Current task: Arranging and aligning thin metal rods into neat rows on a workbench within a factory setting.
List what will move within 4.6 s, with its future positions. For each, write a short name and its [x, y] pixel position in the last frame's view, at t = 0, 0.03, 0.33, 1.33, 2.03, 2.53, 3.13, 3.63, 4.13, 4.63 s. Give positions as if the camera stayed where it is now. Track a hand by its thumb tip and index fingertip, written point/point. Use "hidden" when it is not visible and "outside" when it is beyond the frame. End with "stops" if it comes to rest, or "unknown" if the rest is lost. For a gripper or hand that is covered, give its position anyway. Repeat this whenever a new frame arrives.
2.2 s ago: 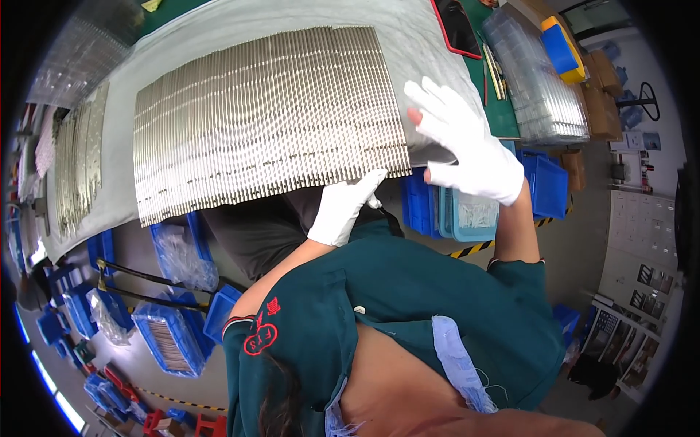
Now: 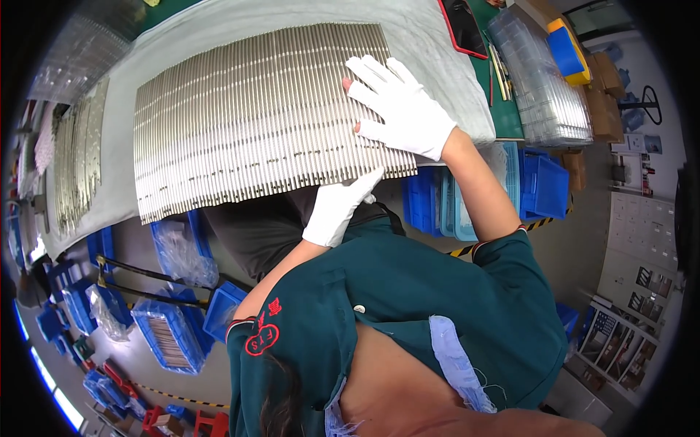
left hand: [377, 176]/[377, 179] [376, 173]/[377, 177] [377, 170]/[379, 175] [364, 172]/[368, 176] [366, 174]/[366, 174] [374, 186]/[373, 196] [358, 170]/[360, 178] [361, 174]/[365, 177] [358, 171]/[358, 184] [358, 173]/[359, 189]

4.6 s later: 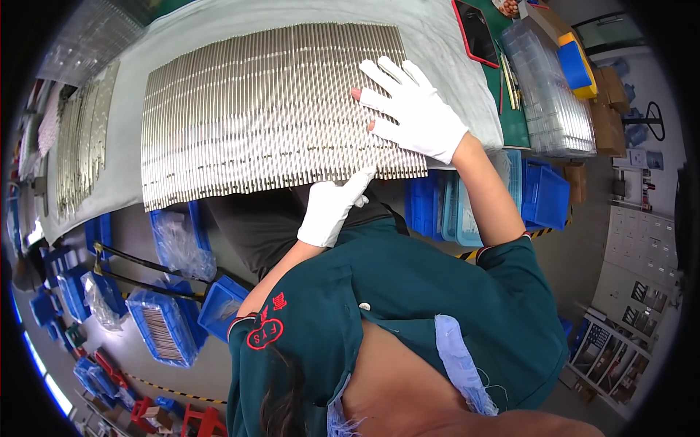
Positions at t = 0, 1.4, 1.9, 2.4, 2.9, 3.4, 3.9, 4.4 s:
left hand: [368, 172]/[367, 187] [370, 193]/[383, 189] [360, 186]/[364, 192] [361, 175]/[366, 179] [357, 178]/[362, 181] [357, 182]/[359, 183] [347, 171]/[348, 178] [348, 176]/[351, 188]

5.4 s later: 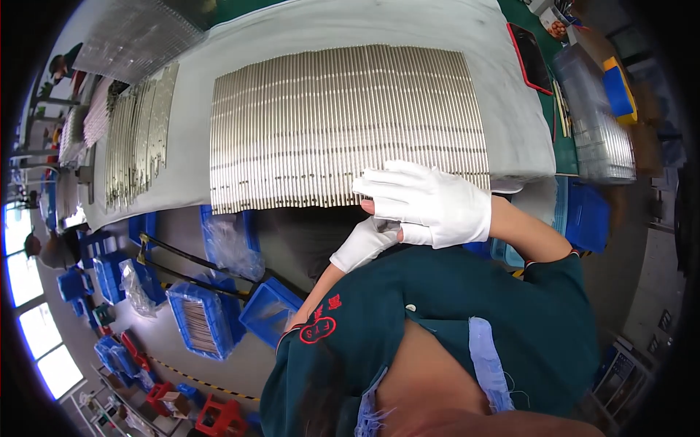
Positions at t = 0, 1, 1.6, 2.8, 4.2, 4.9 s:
left hand: [400, 229]/[400, 214] [345, 217]/[361, 224] [386, 239]/[375, 225] [414, 193]/[414, 206] [406, 192]/[408, 193] [399, 192]/[403, 197]
right hand: [401, 236]/[368, 201] [441, 150]/[428, 118] [429, 108]/[418, 72] [375, 121]/[358, 80] unknown

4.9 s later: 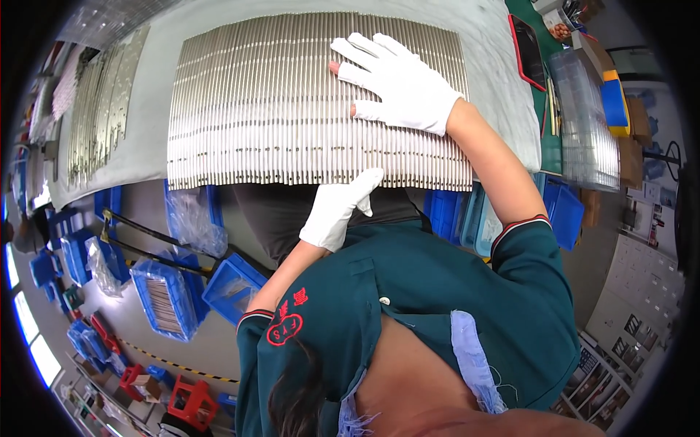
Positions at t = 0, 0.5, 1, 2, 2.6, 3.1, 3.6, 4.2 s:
row of thin silver metal rods: [319, 97] [318, 97] [317, 96] [315, 96] [313, 96] [311, 98] [306, 100] [304, 101]
left hand: [371, 172]/[375, 178] [364, 170]/[365, 172] [368, 174]/[367, 178] [359, 172]/[360, 174] [354, 169]/[358, 170] [349, 170]/[354, 183] [345, 163]/[345, 170] [350, 165]/[353, 174]

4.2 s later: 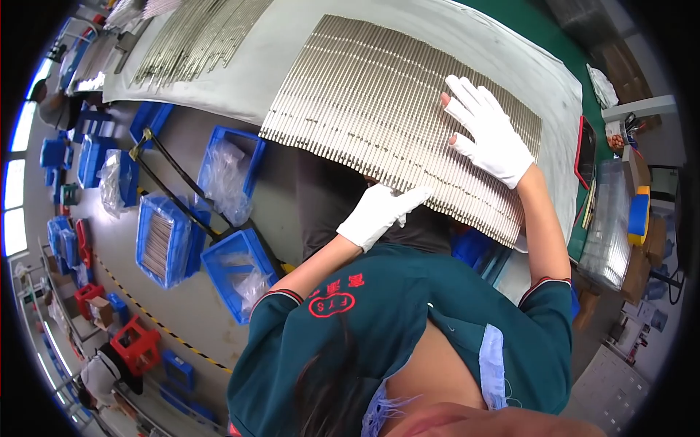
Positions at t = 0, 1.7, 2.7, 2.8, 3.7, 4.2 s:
left hand: [426, 190]/[419, 200] [414, 185]/[414, 186] [403, 181]/[397, 197] [405, 180]/[396, 201] [397, 176]/[396, 181] [399, 175]/[397, 179]

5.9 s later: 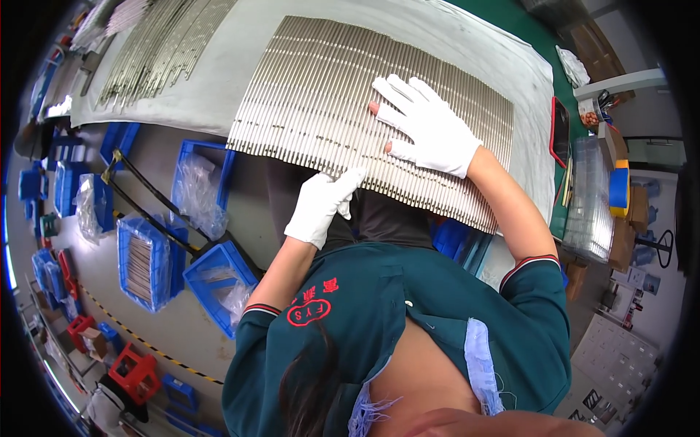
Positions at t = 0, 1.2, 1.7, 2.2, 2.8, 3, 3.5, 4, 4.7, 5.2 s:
row of thin silver metal rods: [378, 114] [377, 113] [377, 113] [374, 110] [369, 111] stops
left hand: [359, 171]/[355, 185] [355, 168]/[353, 179] [353, 167]/[353, 170] [349, 163]/[348, 174] [348, 160]/[350, 168] [346, 160]/[347, 168] [346, 167]/[346, 176] [342, 159]/[343, 168] [339, 160]/[341, 169] [331, 157]/[333, 160]

